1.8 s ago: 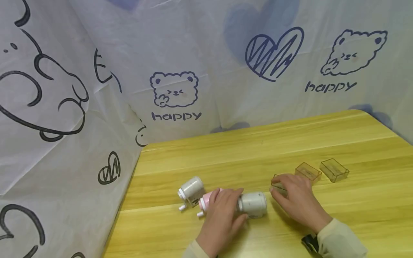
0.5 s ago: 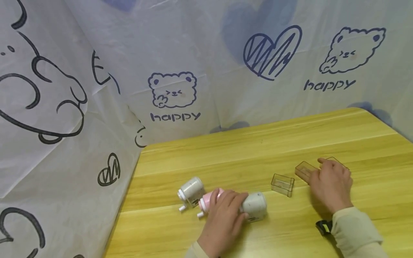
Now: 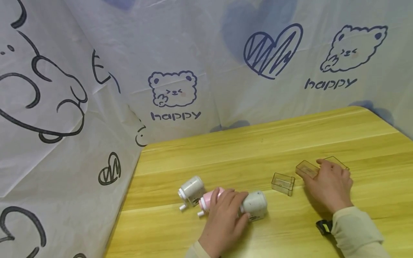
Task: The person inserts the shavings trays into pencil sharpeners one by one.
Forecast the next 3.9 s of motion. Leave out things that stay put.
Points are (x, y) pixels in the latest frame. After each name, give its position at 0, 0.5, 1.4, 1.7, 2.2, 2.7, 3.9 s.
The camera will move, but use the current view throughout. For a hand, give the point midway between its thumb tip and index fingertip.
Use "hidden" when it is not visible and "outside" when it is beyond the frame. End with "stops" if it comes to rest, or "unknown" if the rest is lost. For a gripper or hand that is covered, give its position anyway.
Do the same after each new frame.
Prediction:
clear grey shavings tray: (283, 183) (283, 183) (283, 183) (283, 183) (282, 186) (279, 194) (277, 204)
right hand: (302, 163) (299, 163) (279, 179) (281, 181) (278, 183) (277, 191) (273, 201)

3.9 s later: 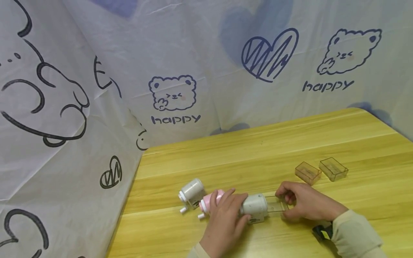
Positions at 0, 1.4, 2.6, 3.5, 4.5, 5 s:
clear grey shavings tray: (276, 205) (276, 206) (272, 208) stops
right hand: (273, 202) (273, 203) (269, 206) (267, 206) stops

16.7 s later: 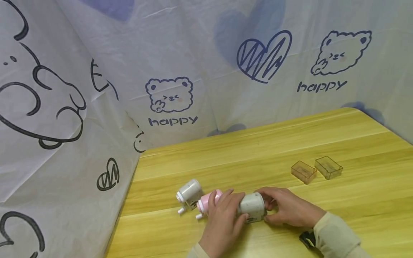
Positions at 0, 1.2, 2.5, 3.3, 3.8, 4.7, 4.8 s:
grey pencil sharpener: (252, 207) hidden hidden hidden (252, 206) (260, 186) (260, 186)
right hand: (255, 201) (254, 202) (252, 203) (251, 202) (250, 203) (261, 187) (261, 186)

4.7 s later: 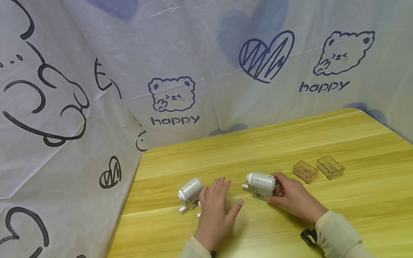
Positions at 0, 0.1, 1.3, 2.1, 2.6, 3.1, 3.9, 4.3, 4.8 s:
pink pencil sharpener: (211, 200) (211, 200) (211, 200) (227, 199) (247, 213) (249, 218) (248, 215) (247, 214) (245, 213)
clear pink shavings tray: (305, 172) (305, 172) (305, 172) (304, 171) (304, 170) (301, 171) (277, 165) (273, 190) (273, 214)
left hand: (233, 187) (232, 187) (225, 190) (223, 192) (246, 205) (247, 216) (243, 220) stops
right hand: (263, 186) (262, 186) (307, 159) (298, 165) (302, 170) (297, 169) (278, 167) (274, 189) (276, 205)

